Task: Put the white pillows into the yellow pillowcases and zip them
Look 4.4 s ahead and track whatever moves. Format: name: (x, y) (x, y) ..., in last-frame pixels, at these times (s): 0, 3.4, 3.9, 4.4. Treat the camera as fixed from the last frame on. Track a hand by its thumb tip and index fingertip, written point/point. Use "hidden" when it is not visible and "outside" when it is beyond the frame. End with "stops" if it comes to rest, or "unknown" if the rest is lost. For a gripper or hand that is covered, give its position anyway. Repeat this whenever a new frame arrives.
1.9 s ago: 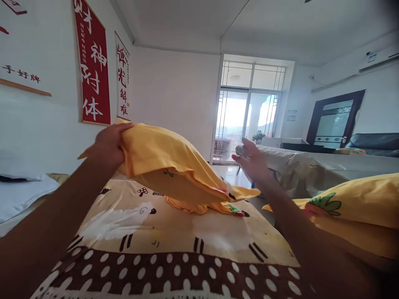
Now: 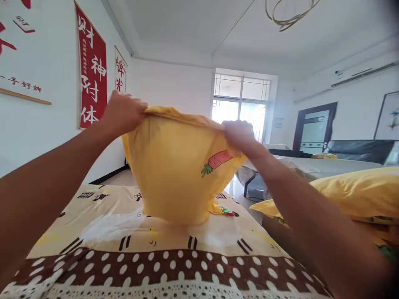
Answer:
white pillow in a yellow pillowcase: (180, 164) (178, 236) (171, 243) (164, 252)
left hand: (153, 121)/(151, 125) (132, 206)/(131, 202) unknown

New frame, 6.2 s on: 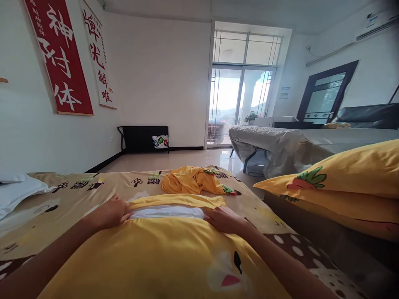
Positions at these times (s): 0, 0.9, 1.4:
white pillow in a yellow pillowcase: (167, 251) (163, 238) (158, 231)
left hand: (136, 216)/(126, 225) (211, 226)/(211, 229) (207, 244)/(207, 244)

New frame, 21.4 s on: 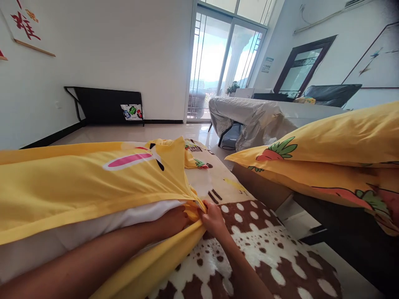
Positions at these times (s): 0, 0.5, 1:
left hand: (191, 223)/(195, 225) (196, 221)/(206, 214) unknown
right hand: (199, 210)/(197, 210) (197, 203)/(194, 203) (198, 201)/(194, 202)

